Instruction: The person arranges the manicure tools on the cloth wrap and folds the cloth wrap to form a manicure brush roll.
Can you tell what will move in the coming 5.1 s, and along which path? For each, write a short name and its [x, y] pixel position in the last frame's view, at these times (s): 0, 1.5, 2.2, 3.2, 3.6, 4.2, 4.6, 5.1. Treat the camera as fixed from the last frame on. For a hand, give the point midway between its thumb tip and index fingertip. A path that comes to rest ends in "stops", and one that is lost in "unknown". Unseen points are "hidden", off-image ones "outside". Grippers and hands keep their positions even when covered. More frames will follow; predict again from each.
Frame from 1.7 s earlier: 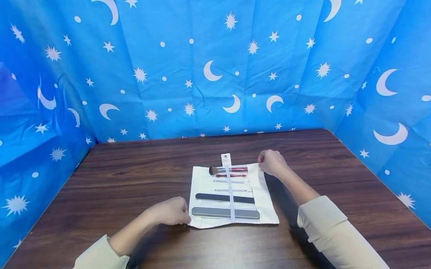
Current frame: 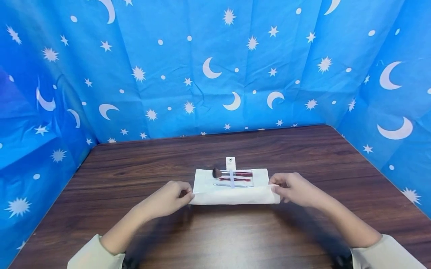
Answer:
left hand: [195, 198] [200, 193] [201, 189] [206, 197] [203, 187] [203, 188] [212, 186] [228, 189]
right hand: [273, 190] [269, 185] [271, 197] [270, 191] [267, 183] [266, 186] [265, 186] [246, 169]

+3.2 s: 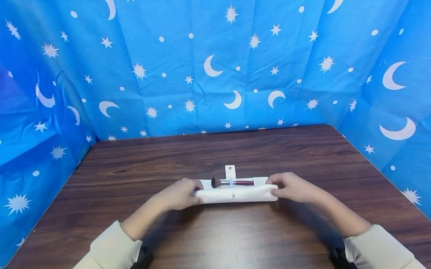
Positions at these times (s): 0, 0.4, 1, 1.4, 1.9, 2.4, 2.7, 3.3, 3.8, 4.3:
left hand: [207, 196] [203, 186] [203, 187] [213, 185] [229, 188] [229, 189] [229, 189] [229, 189] [228, 189] [226, 184]
right hand: [271, 191] [268, 182] [267, 186] [266, 185] [246, 168] [235, 171] [235, 178] [236, 184] stops

